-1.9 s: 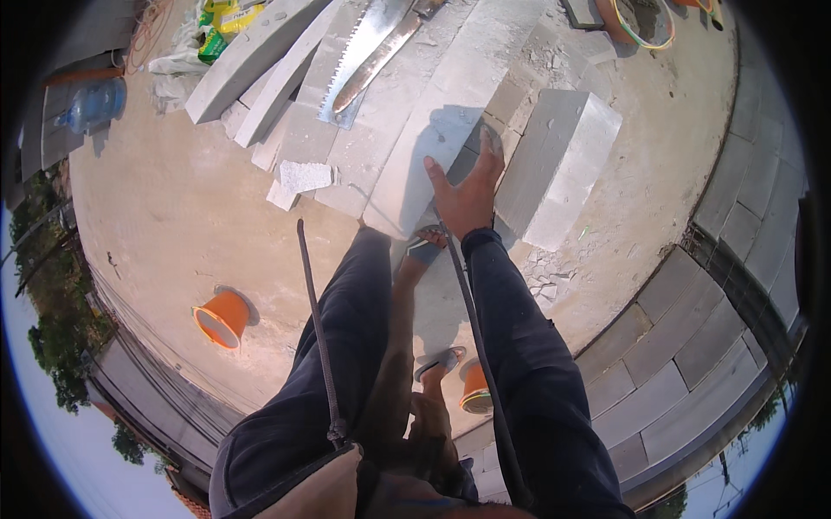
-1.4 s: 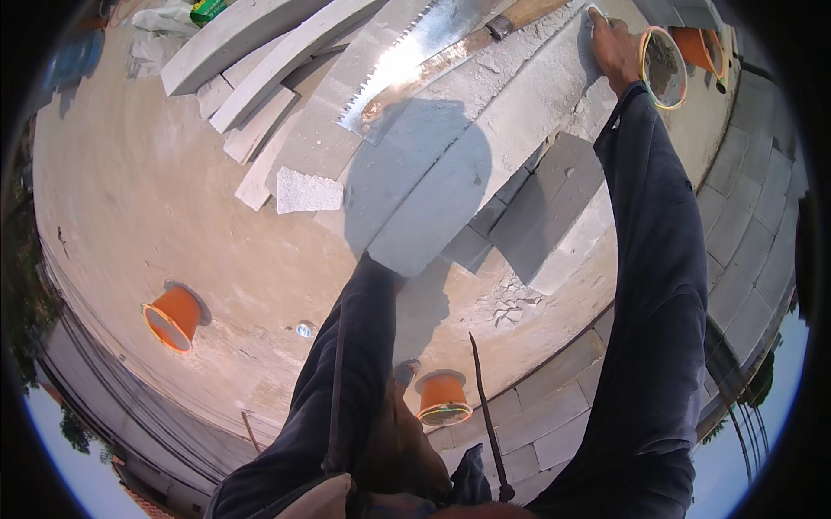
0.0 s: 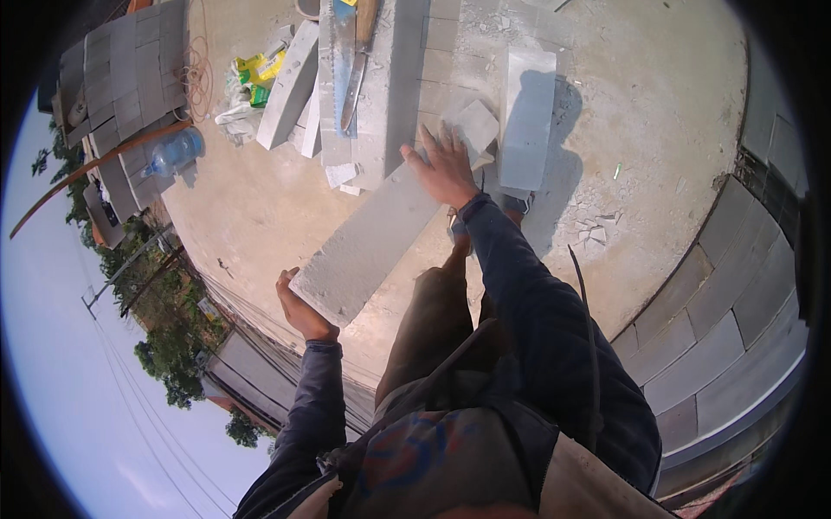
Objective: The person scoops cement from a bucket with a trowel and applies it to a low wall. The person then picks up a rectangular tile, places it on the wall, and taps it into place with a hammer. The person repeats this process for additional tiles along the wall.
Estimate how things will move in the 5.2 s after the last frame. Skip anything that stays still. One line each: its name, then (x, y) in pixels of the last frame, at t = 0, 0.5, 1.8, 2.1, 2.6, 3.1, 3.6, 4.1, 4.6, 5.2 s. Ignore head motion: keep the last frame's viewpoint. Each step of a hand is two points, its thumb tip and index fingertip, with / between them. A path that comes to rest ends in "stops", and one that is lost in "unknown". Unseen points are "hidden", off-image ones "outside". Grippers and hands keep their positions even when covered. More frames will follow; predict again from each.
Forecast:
long light-gray concrete block: (383, 231) (389, 221) (439, 242) (430, 261) (437, 409) (468, 453) (561, 492) (600, 491) (614, 494) (616, 493)
left hand: (279, 281)/(297, 271) (282, 289)/(298, 279) (409, 274)/(436, 283) (392, 207)/(426, 217) (436, 393)/(475, 390) (473, 427)/(501, 437) (590, 477)/(596, 495) (629, 483)/(636, 496) (638, 482)/(643, 492) (647, 478)/(656, 493)
right hand: (406, 157)/(425, 128) (447, 99)/(471, 95) (432, 237)/(468, 196) (397, 342)/(431, 312) (408, 422)/(430, 415) (438, 470)/(463, 466) (536, 490)/(557, 496) (591, 501)/(600, 506) (596, 496)/(610, 501) (596, 496)/(606, 499)

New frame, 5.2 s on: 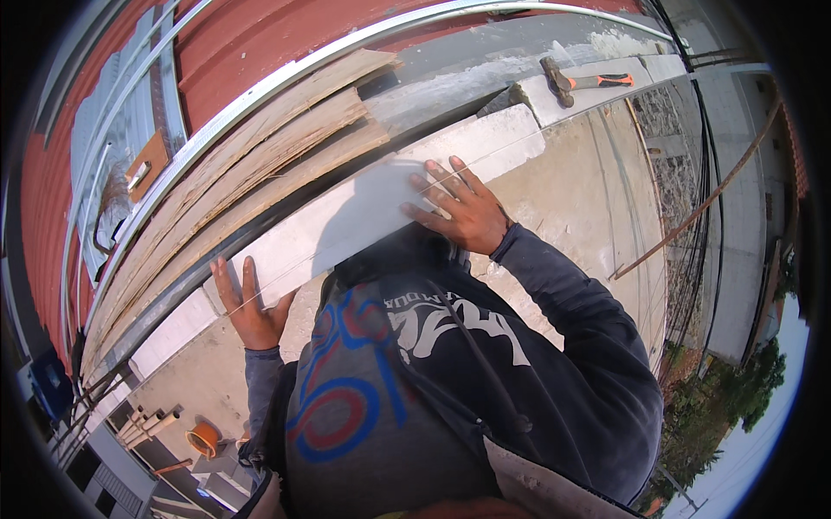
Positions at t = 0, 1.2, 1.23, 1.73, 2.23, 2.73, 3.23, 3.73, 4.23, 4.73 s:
long light-gray concrete block: (377, 205) (360, 182) (360, 181) (350, 181) (334, 198) (345, 205) (340, 199) (369, 204) (367, 199) (368, 187)
bunch of long wooden planks: (240, 175) (240, 175) (240, 175) (240, 175) (240, 175) (202, 197) (185, 205) (198, 191) stops
left hand: (286, 287)/(242, 261) (275, 274)/(250, 260) (276, 273)/(250, 259) (290, 269)/(263, 256) (293, 270)/(271, 255) (290, 269)/(274, 252) (293, 263)/(271, 247) (289, 272)/(276, 256) stops
right hand: (436, 217)/(406, 207) (505, 141)/(465, 86) (504, 139)/(464, 85) (512, 134)/(471, 78) (435, 148)/(407, 86) (326, 134)/(304, 99) (334, 105)/(306, 86) (414, 128)/(382, 71) (527, 136)/(489, 83) (523, 133)/(489, 84)

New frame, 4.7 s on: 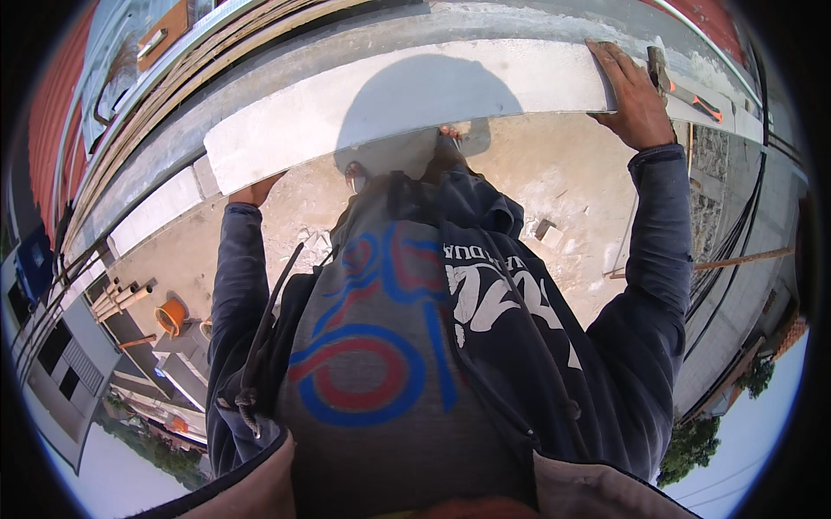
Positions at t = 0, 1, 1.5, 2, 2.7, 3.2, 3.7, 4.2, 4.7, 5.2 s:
long light-gray concrete block: (409, 93) (401, 88) (401, 86) (416, 87) (411, 81) (419, 74) (406, 75) (416, 84) stops
hammer with orange and black handle: (683, 92) (683, 92) (683, 92) (682, 94) (704, 128) (633, 138) (636, 125) (411, 241) (248, 241) (218, 214)
left hand: (288, 166)/(278, 146) (304, 156)/(289, 134) (301, 160)/(280, 142) (300, 161)/(283, 143) (303, 156)/(287, 138) (311, 155)/(289, 123) (311, 150)/(291, 120) (227, 267)/(243, 240) (254, 131)/(278, 54) (287, 152)/(322, 67)
right hand: (600, 108)/(590, 42) (606, 107)/(593, 41) (601, 110)/(603, 52) (691, 109)/(692, 70) (688, 152)/(695, 141) (630, 169)/(648, 159) (627, 163)/(646, 154) (397, 255)/(397, 253) (255, 265)/(270, 251) (232, 237)/(238, 219)

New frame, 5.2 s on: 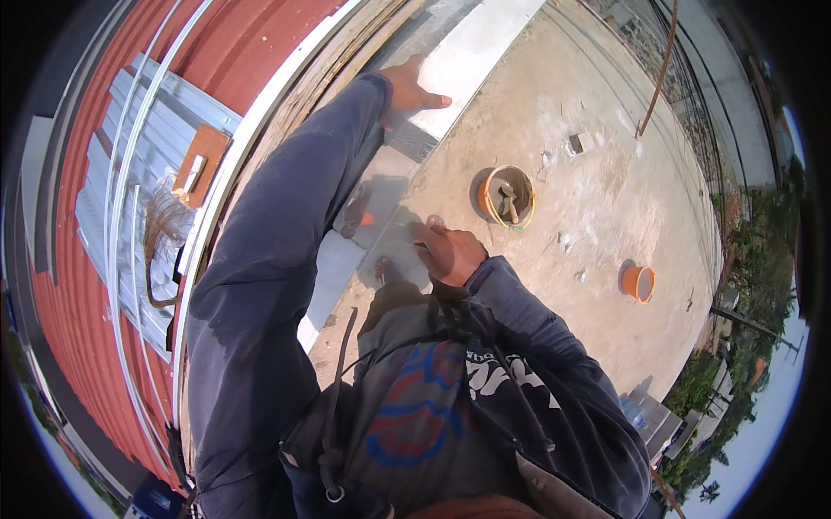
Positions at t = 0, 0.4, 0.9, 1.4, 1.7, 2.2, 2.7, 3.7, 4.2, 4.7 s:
hammer with orange and black handle: (403, 230) (396, 227) (388, 254) (411, 227) (415, 231) (545, 146) (538, 52) (584, 50) (559, 16) (561, 119)
left hand: (452, 103)/(417, 58) (452, 103)/(418, 58) (442, 103)/(415, 56) (440, 103)/(415, 58) (439, 102)/(416, 57) (476, 41)/(445, 16) outside (490, 14)/(465, 6) (489, 12)/(464, 11) (460, 56)/(433, 35)
right hand: (425, 249)/(420, 227) (418, 245)/(408, 225) (417, 253)/(404, 234) (426, 236)/(418, 216) (430, 246)/(430, 232) (535, 160)/(531, 152) (534, 61)/(526, 58) (583, 61)/(577, 57) (564, 38)/(566, 21) (556, 131)/(549, 130)

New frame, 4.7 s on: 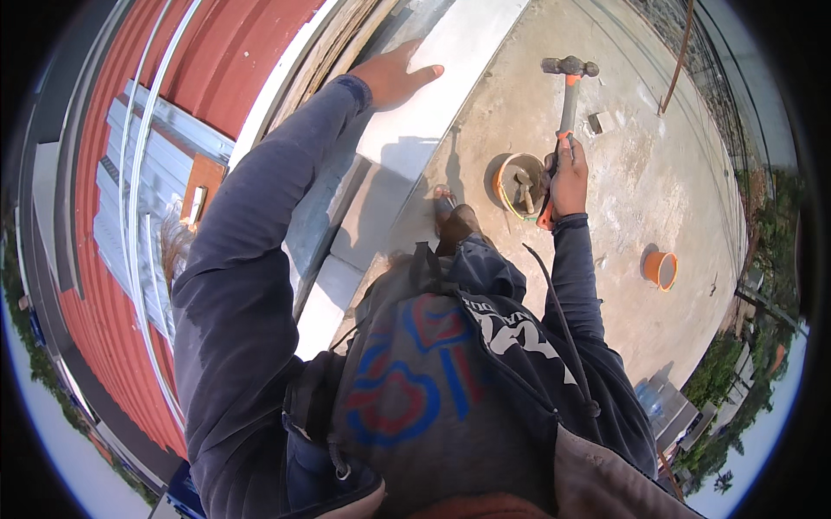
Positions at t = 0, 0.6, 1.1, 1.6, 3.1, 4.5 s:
hammer with orange and black handle: (566, 127) (417, 283) (413, 221) (429, 229) (552, 70) (572, 16)
left hand: (441, 67)/(413, 39) (424, 98)/(395, 66) (423, 97)/(391, 67) (424, 97)/(389, 64) (427, 170)/(372, 145) (420, 179)/(363, 157)
right hand: (561, 141)/(554, 138) (442, 308)/(437, 285) (434, 254)/(421, 234) (457, 252)/(446, 231) (562, 121)/(565, 79) (586, 67)/(586, 32)

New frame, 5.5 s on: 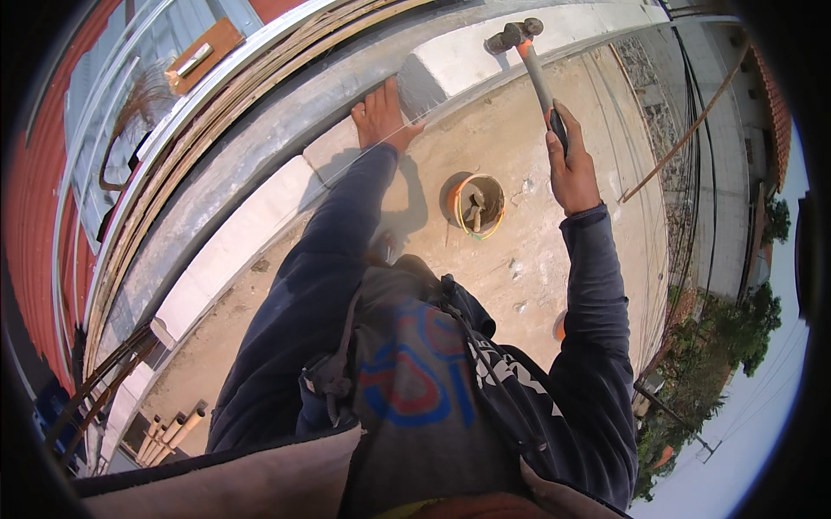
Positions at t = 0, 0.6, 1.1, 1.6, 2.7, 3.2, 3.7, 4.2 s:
hammer with orange and black handle: (543, 93) (556, 174) (526, 33) (531, 34) (531, 34) hidden hidden hidden
orange cement bucket with yellow handle: (475, 204) (475, 204) (475, 204) (475, 204) (475, 204) (475, 204) (479, 209) (516, 256)
cement trowel: (475, 209) (475, 209) (475, 209) (475, 209) (475, 209) (475, 209) (499, 206) (521, 251)
left hand: (424, 124)/(388, 77) (423, 129)/(396, 81) (377, 215)/(364, 182) (387, 331)/(368, 332) (399, 326)/(399, 339) (454, 230)/(440, 235) (462, 211)/(463, 219) (488, 262)/(490, 275)
right hand: (557, 135)/(566, 107) (545, 174)/(541, 180) (520, 42)/(515, 24) (542, 58)/(542, 55) (490, 289)/(487, 275) (482, 230)/(482, 225) (501, 215)/(500, 207) (535, 251)/(526, 243)

